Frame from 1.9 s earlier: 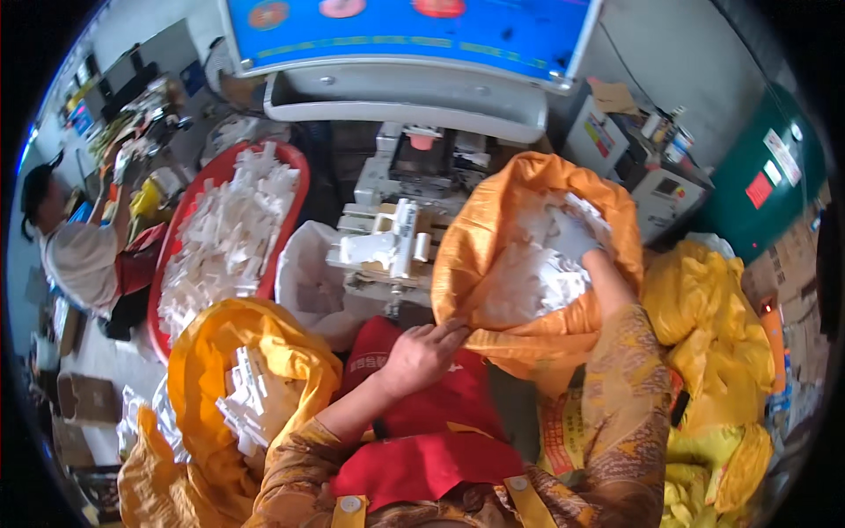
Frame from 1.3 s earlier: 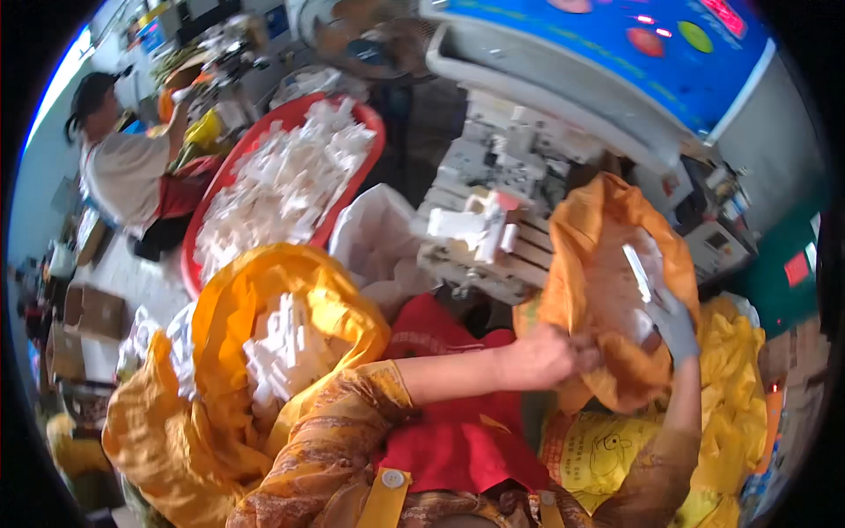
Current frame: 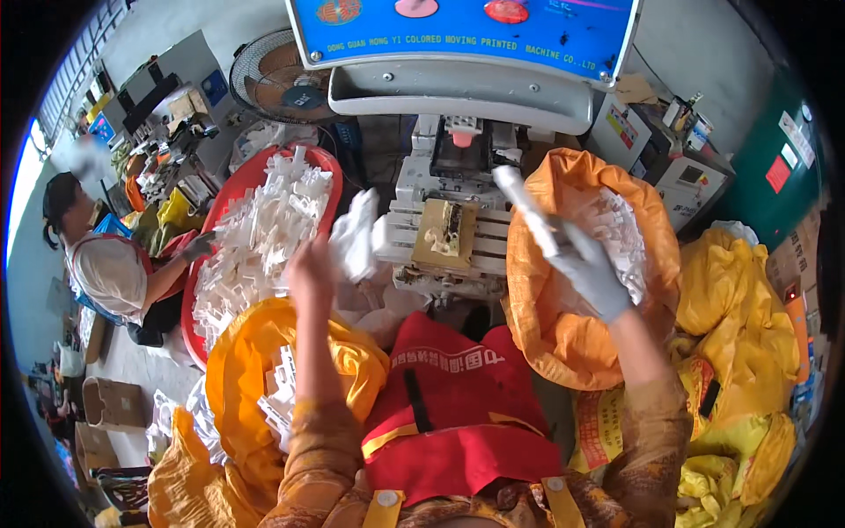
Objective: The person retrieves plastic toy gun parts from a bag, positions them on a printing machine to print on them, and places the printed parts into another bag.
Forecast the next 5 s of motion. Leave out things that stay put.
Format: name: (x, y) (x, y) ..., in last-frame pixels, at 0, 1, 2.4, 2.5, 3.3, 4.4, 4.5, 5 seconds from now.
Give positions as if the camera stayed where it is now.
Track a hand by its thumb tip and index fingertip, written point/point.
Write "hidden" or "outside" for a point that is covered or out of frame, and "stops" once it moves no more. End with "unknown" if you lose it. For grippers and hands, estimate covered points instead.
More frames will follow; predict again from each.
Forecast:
white plastic toy gun part: (528, 211) (435, 238) (435, 238) (435, 238) (273, 351) hidden hidden hidden
white plastic toy gun part: hidden hidden (609, 209) (608, 208) (493, 210) (437, 238) stops
left hand: (322, 246)/(321, 249) (318, 346)/(319, 345) (378, 289)/(378, 279) (384, 276)/(383, 265) (241, 360)/(251, 365) (427, 347)/(433, 336) (457, 347)/(464, 334) (559, 316)/(557, 303)
right hand: (550, 255)/(546, 220) (578, 234)/(571, 226) (626, 241)/(628, 219) (624, 241)/(626, 219) (515, 228)/(508, 206) (547, 300)/(550, 277) (557, 297)/(558, 276) (616, 246)/(621, 236)

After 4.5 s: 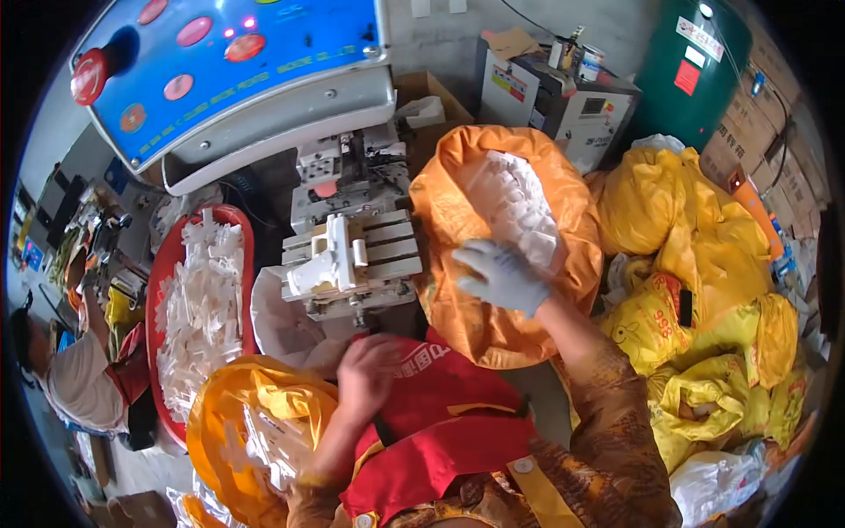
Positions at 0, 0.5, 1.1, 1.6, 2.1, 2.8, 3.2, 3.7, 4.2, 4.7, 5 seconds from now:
white plastic toy gun part: (327, 263) (327, 263) (327, 263) (327, 263) (333, 254) (256, 441) hidden hidden hidden hidden hidden
white plastic toy gun part: hidden hidden (512, 246) (461, 273) (410, 203) (329, 262) (328, 267) (328, 267) (328, 267) (342, 256) (253, 278)
white plastic toy gun part: hidden hidden hidden hidden hidden hidden hidden hidden (516, 226) (471, 192) (342, 231)
left hand: (387, 360)/(389, 345) (483, 293)/(478, 281) (469, 256)/(468, 238) (421, 271)/(429, 260) (310, 245)/(307, 249) (221, 447)/(226, 451) (301, 393)/(300, 384) (517, 360)/(537, 343) (497, 367)/(515, 346) (314, 255)/(310, 252) (221, 300)/(227, 302)
right hand: (471, 278)/(467, 255) (524, 203)/(527, 191) (519, 219)/(512, 220) (501, 291)/(482, 247) (446, 232)/(437, 192) (363, 269)/(341, 250) (531, 244)/(521, 218) (503, 236)/(506, 201) (539, 220)/(517, 205) (514, 215)/(497, 181) (385, 247)/(364, 220)

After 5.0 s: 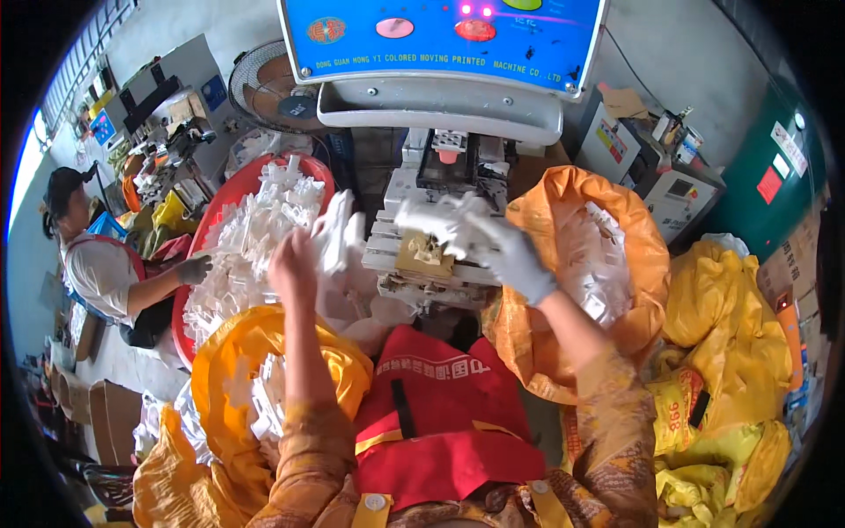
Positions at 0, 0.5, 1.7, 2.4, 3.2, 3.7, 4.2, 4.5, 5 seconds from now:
white plastic toy gun part: (445, 223) (416, 247) (416, 250) (416, 250) (267, 350) hidden hidden hidden hidden
white plastic toy gun part: hidden hidden hidden (594, 285) (420, 246) stops
left hand: (298, 241)/(302, 246) (234, 378)/(230, 377) (315, 357)/(315, 355) (359, 315)/(359, 307) (242, 349)/(244, 352) (259, 355)/(258, 354) (289, 364)/(290, 361) (299, 363)/(300, 361) (357, 313)/(357, 310)
right hand: (477, 252)/(466, 221) (455, 267)/(449, 245) (586, 292)/(587, 289) (613, 295)/(609, 275) (450, 255)/(434, 236) (557, 240)/(552, 235) (566, 227)/(574, 214) (581, 244)/(581, 233) (609, 302)/(615, 273)

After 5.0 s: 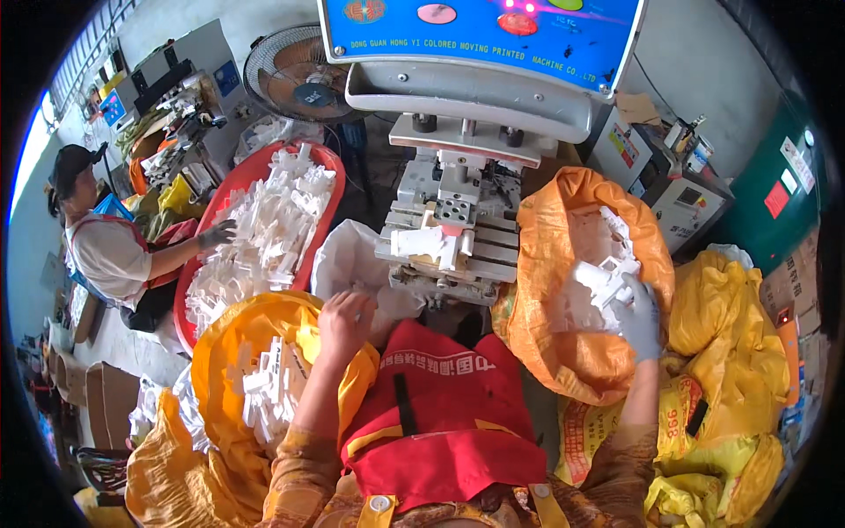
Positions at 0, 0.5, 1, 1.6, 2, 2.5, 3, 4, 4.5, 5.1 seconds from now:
white plastic toy gun part: (430, 243) (441, 240) (272, 336) hidden hidden hidden hidden hidden hidden hidden
white plastic toy gun part: (606, 285) (609, 253) (433, 239) (429, 241) (429, 241) (429, 241) (429, 241) (442, 235) (386, 225) hidden
white plastic toy gun part: hidden hidden hidden hidden hidden hidden (598, 267) (566, 236) (468, 213) (435, 240)
left hand: (367, 303)/(367, 300) (415, 225)/(409, 229) (243, 339)/(244, 340) (310, 327)/(308, 325) (327, 339)/(325, 339) (330, 335)/(329, 333) (532, 342)/(541, 327) (429, 218)/(420, 221) (345, 197)/(345, 198) (238, 348)/(235, 347)
right hand: (618, 305)/(625, 277) (632, 285)/(632, 258) (459, 251)/(450, 228) (591, 241)/(587, 237) (589, 282)/(591, 277) (575, 278)/(575, 264) (616, 297)/(612, 275) (588, 277)/(592, 245) (487, 245)/(491, 217) (503, 289)/(506, 241)

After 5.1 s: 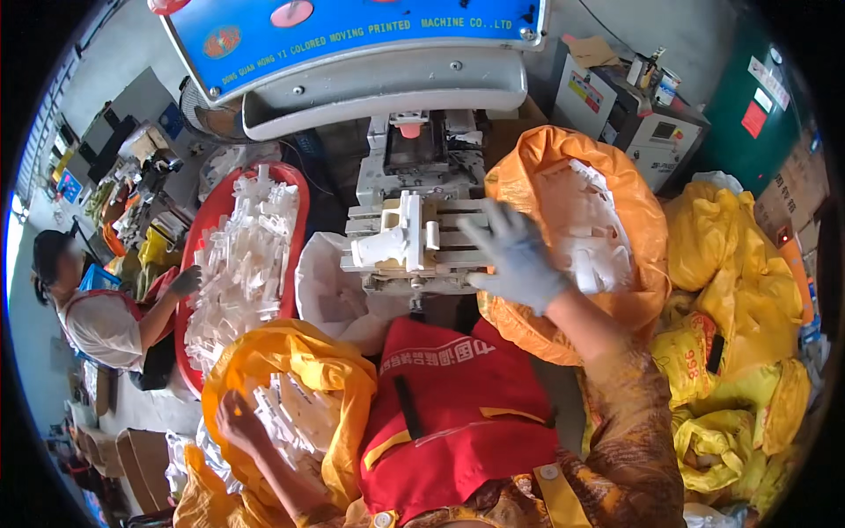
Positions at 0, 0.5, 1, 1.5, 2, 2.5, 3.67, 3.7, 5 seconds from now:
white plastic toy gun part: (397, 239) (397, 239) (397, 239) (397, 239) (402, 235) (296, 300) hidden hidden hidden
white plastic toy gun part: hidden hidden hidden hidden (611, 202) (418, 223) (387, 242) (387, 242) (414, 232)
left hand: (239, 390)/(236, 389) (541, 315)/(504, 276) (521, 306)/(488, 267) (553, 302)/(554, 260) (395, 241)/(388, 231) (261, 306)/(265, 310) (301, 363)/(299, 362) (303, 365)/(301, 363) (375, 254)/(373, 244)
right hand: (481, 274)/(473, 224) (578, 320)/(575, 302) (586, 275)/(575, 270) (607, 271)/(587, 256) (634, 220)/(625, 194) (457, 246)/(441, 211) (577, 262)/(577, 237) (575, 266)/(574, 243) (592, 241)/(591, 225)

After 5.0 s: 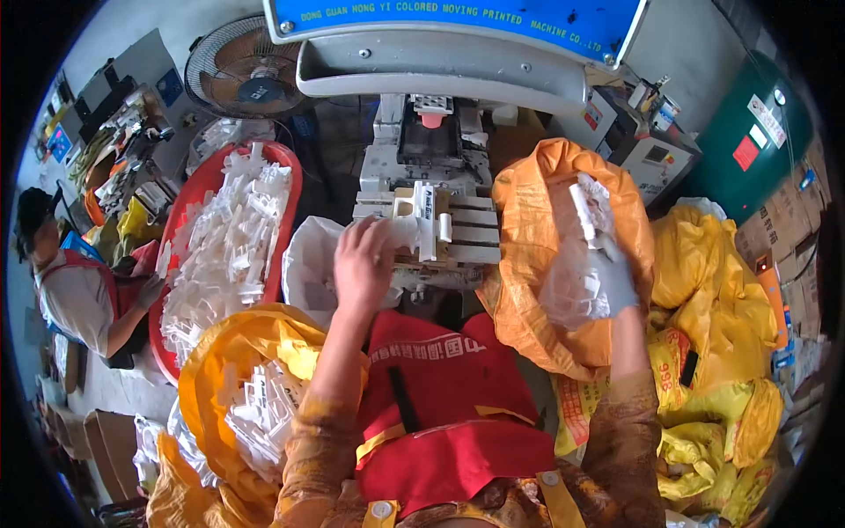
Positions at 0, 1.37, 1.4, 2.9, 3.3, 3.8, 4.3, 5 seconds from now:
white plastic toy gun part: (590, 215) (396, 225) (396, 225) (413, 224) (338, 210) hidden hidden hidden
white plastic toy gun part: hidden hidden hidden (509, 269) (447, 190) (398, 217) (388, 227) (389, 231)
left hand: (383, 242)/(383, 231) (248, 361)/(244, 357) (253, 359)/(249, 354) (407, 236)/(401, 220) (297, 202)/(300, 213) (211, 394)/(218, 403) (206, 394)/(210, 397) (311, 337)/(307, 330)
right hand: (591, 249)/(590, 234) (580, 260)/(581, 253) (587, 264)/(590, 258) (558, 302)/(558, 261) (482, 221)/(479, 188) (438, 243)/(431, 210) (444, 247)/(427, 220) (587, 290)/(606, 264)

